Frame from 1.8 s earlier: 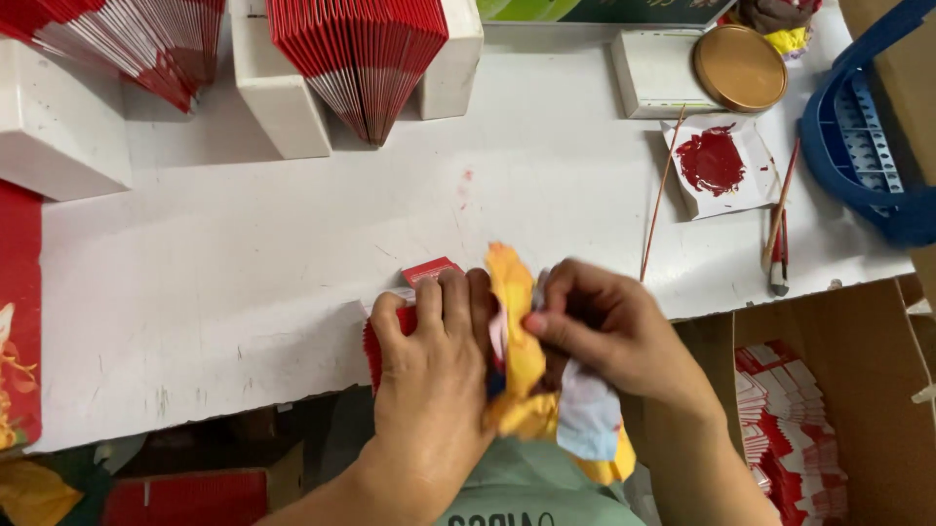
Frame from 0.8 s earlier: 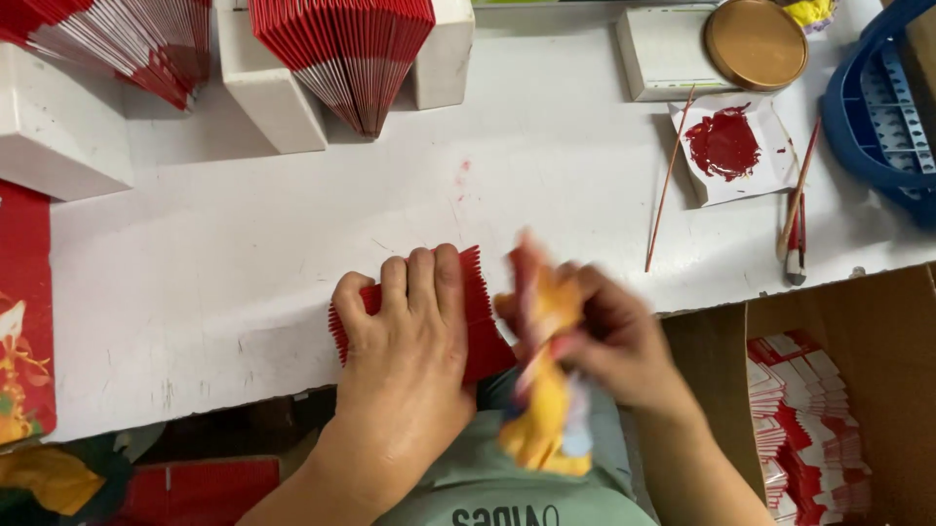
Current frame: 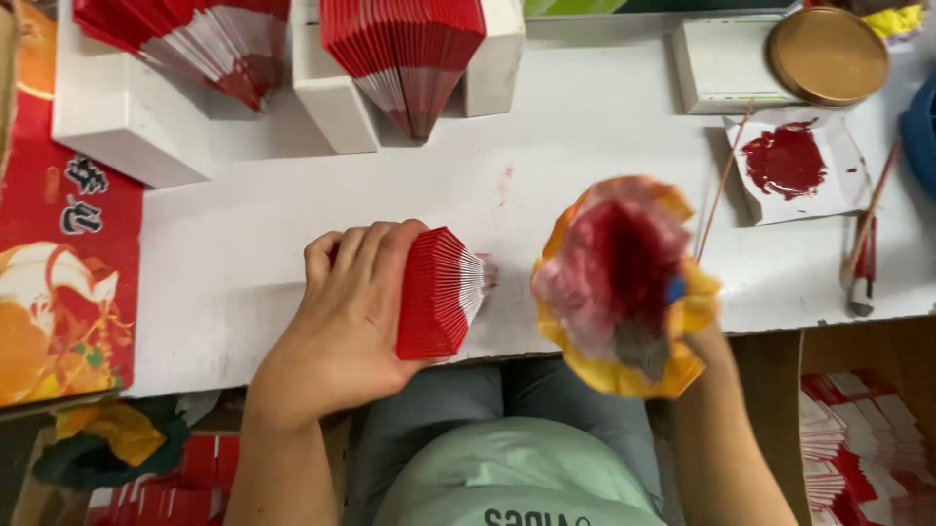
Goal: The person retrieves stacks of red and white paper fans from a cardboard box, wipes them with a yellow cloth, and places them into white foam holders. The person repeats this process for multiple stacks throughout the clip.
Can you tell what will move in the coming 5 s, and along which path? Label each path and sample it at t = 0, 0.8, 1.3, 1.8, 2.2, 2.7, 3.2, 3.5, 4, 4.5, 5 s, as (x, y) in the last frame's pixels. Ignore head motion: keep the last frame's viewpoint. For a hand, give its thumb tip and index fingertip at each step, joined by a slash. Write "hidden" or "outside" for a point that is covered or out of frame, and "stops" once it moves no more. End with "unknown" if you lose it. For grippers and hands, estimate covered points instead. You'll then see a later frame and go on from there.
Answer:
stack of red and white folded paper: (436, 292) (435, 303) (450, 314) (487, 365) (462, 395) (439, 373) (431, 404) (442, 397) (446, 393) (457, 387) (462, 384)
yellow cloth with red stain: (622, 285) (524, 227) (524, 227) (524, 227) (524, 227) (488, 245) (335, 324) (342, 316) (344, 311) (351, 313) (353, 308)
left hand: (434, 349)/(417, 225) (425, 365)/(384, 230) (429, 357)/(411, 242) (481, 460)/(379, 266) (465, 460)/(397, 329) (435, 428)/(389, 328) (448, 423)/(400, 335) (463, 412)/(403, 332) (462, 404)/(405, 326) (463, 405)/(418, 335) (468, 413)/(419, 339)
right hand: (614, 259)/(622, 244) (512, 330)/(514, 267) (487, 348)/(482, 251) (496, 372)/(538, 268) (528, 430)/(518, 327) (615, 251)/(619, 234) (450, 401)/(425, 381) (455, 388)/(433, 368) (451, 375)/(427, 360) (450, 371)/(428, 356) (450, 361)/(427, 348)

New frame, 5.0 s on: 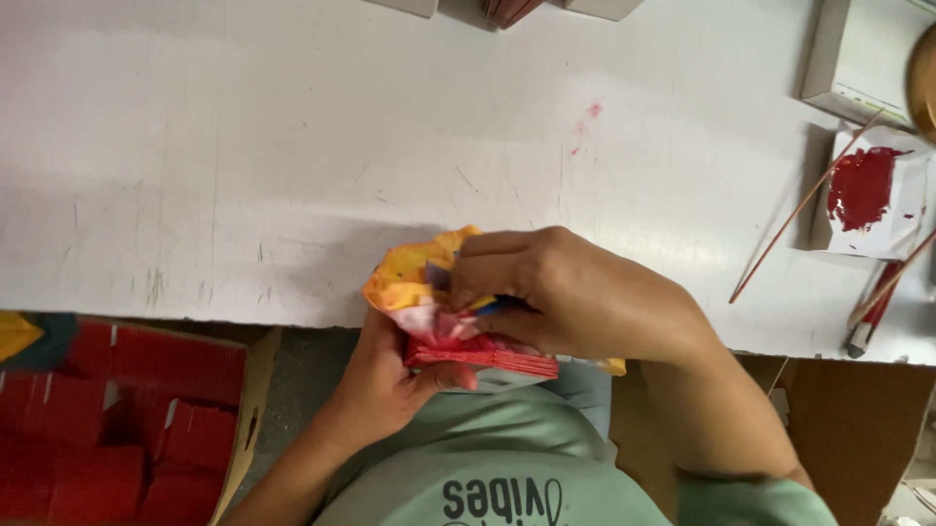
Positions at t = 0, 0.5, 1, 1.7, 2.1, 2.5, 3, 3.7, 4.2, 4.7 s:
stack of red and white folded paper: (475, 348) (481, 345) (484, 346) (492, 351) (499, 381) (514, 489) (506, 492) (533, 478) (487, 321) (467, 314)
yellow cloth with red stain: (439, 289) (464, 280) (492, 278) (507, 279) (609, 275) (524, 423) (521, 424) (670, 267) stops
left hand: (477, 388)/(429, 272) (475, 400)/(436, 273) (471, 412)/(429, 276) (475, 419)/(442, 287) (476, 481)/(453, 327) outside/(486, 435) outside/(475, 451) outside/(623, 442) (501, 400)/(534, 225) (491, 382)/(493, 257)
right hand: (486, 335)/(462, 310) (476, 321)/(462, 291) (505, 310)/(487, 286) (511, 302)/(490, 278) (631, 303)/(625, 283) (553, 448)/(542, 419) (550, 450)/(538, 425) (515, 514)/(643, 331) (472, 377)/(547, 225) (520, 365)/(588, 230)

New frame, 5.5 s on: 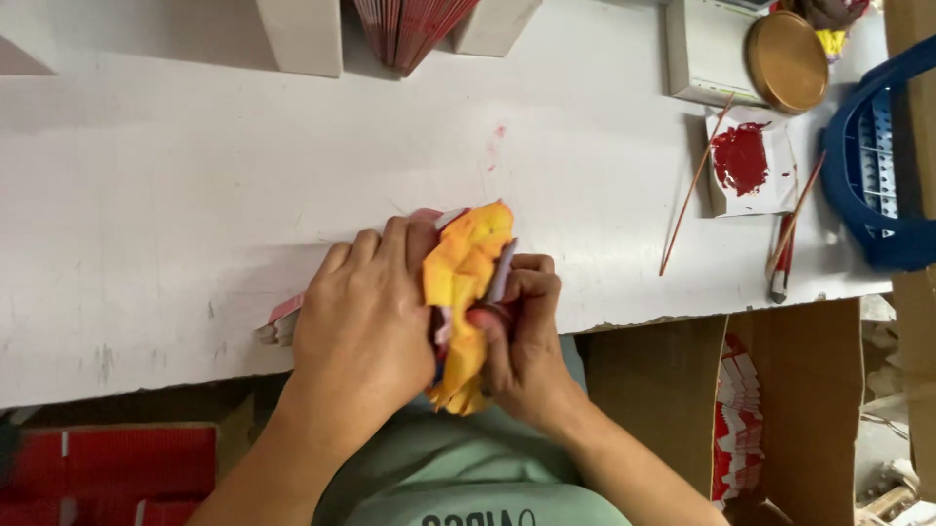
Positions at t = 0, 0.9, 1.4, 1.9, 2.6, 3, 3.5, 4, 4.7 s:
stack of red and white folded paper: (402, 292) (439, 278) (435, 292) (436, 284) (419, 291) (417, 283) (435, 295) (431, 311) (428, 319)
yellow cloth with red stain: (468, 300) (531, 312) (536, 300) (526, 273) (537, 249) (469, 297) (551, 245) (482, 273) (484, 251)
left hand: (430, 303)/(425, 226) (459, 323)/(427, 223) (451, 324)/(436, 220) (466, 331)/(441, 219) (462, 350)/(433, 220) (450, 322)/(441, 248) (441, 339)/(433, 238) (430, 352)/(429, 251) (463, 346)/(416, 189)
right hand: (474, 313)/(500, 293) (540, 289)/(526, 260) (529, 264)/(530, 244) (523, 270)/(528, 256) (587, 240)/(547, 217) (476, 305)/(484, 272) (528, 233)/(538, 230) (498, 254)/(510, 246) (491, 253)/(490, 233)

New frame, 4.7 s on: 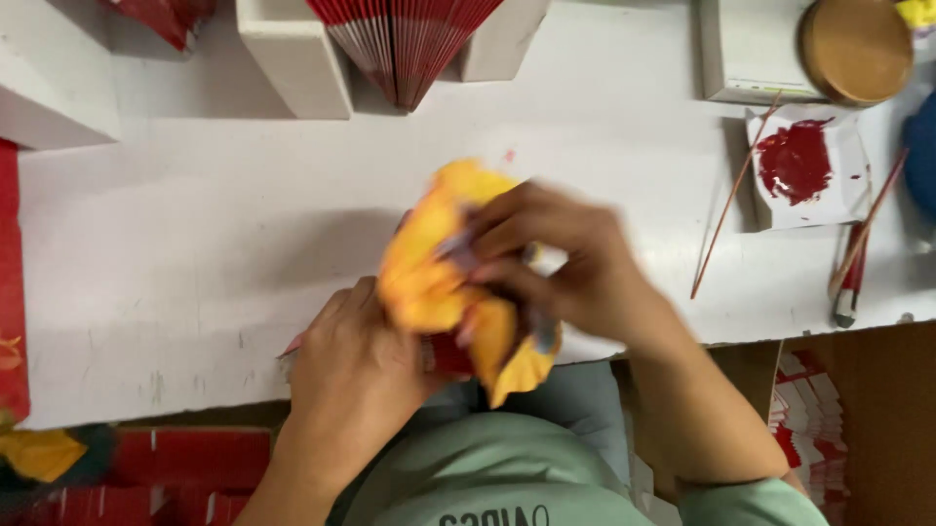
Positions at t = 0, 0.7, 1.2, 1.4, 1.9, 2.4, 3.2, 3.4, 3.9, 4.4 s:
stack of red and white folded paper: (427, 343) (427, 322) (425, 319) (428, 321) (428, 325) (422, 322) (444, 308) (435, 309) (420, 308) (437, 309)
yellow cloth with red stain: (465, 278) (474, 301) (545, 268) (474, 305) (470, 305) (469, 308) (503, 282) (485, 291) (460, 284) (487, 264)
left hand: (467, 368)/(406, 223) (468, 368)/(399, 201) (463, 374)/(398, 202) (463, 355)/(396, 201) (472, 363)/(406, 201) (462, 344)/(416, 213) (484, 368)/(444, 253) (482, 346)/(443, 258) (480, 335)/(435, 282) (475, 357)/(437, 262)
right hand: (480, 278)/(475, 259) (480, 288)/(451, 271) (538, 246)/(519, 225) (474, 283)/(457, 266) (466, 293)/(443, 273) (477, 286)/(466, 263) (500, 236)/(483, 220) (488, 268)/(488, 231) (461, 270)/(475, 210) (486, 253)/(476, 203)

